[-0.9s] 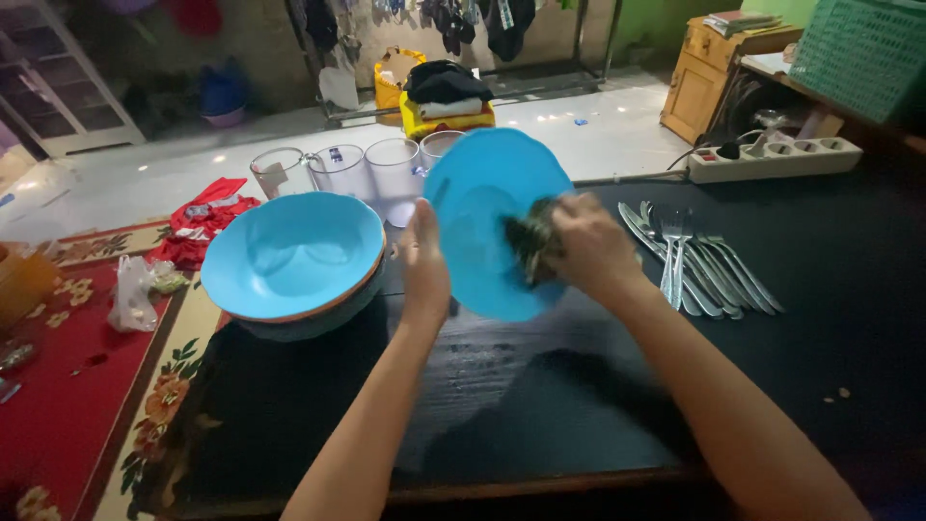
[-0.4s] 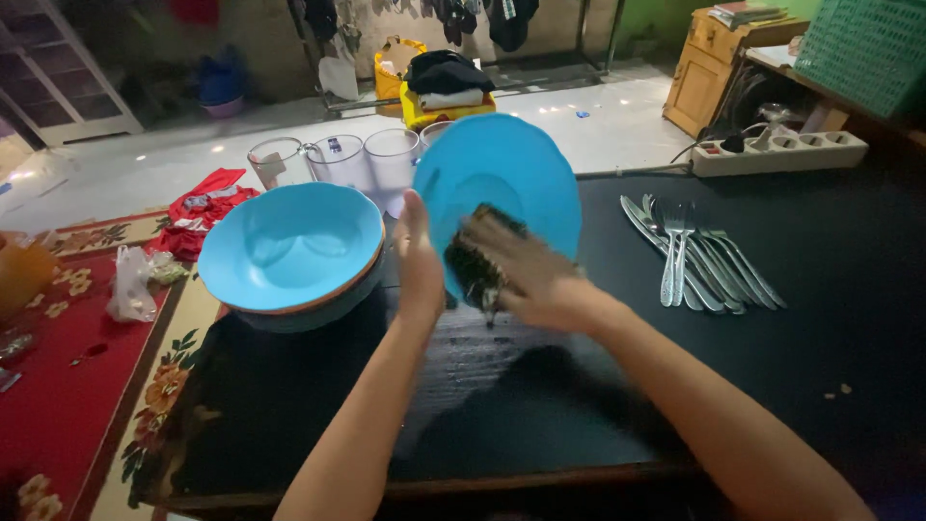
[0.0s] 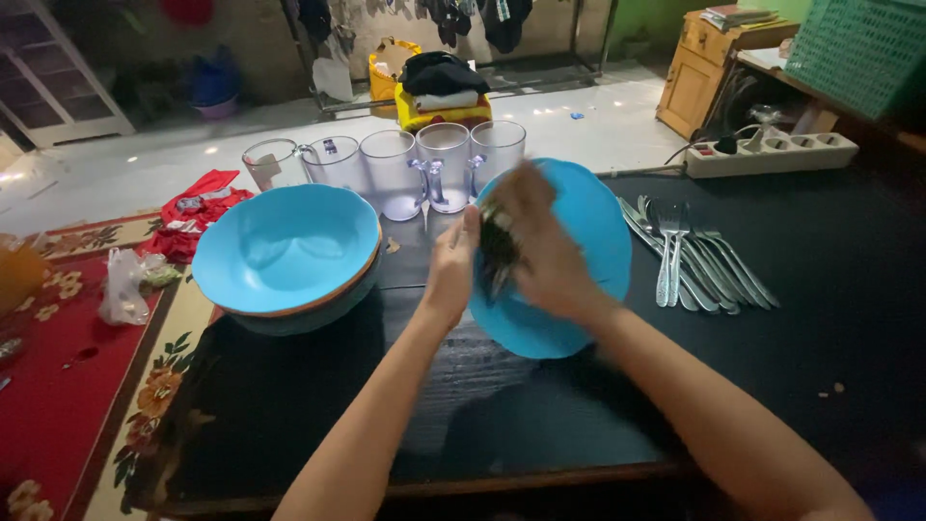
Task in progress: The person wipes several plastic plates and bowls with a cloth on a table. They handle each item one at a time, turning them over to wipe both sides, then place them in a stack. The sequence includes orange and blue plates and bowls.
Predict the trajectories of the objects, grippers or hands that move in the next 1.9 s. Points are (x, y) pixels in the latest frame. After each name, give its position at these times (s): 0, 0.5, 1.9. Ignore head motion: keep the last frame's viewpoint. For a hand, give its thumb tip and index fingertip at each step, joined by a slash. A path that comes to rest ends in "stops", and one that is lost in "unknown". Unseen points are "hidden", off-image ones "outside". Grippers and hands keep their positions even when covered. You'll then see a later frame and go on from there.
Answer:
blue plastic plate: (550, 258) (508, 213) (514, 196)
dark checkered cloth: (501, 243) (605, 204) (580, 173)
left hand: (469, 203)/(491, 197) (405, 171)/(431, 166) (430, 190)/(472, 192)
right hand: (522, 254)/(504, 171) (576, 250)/(581, 210) (568, 186)/(559, 146)

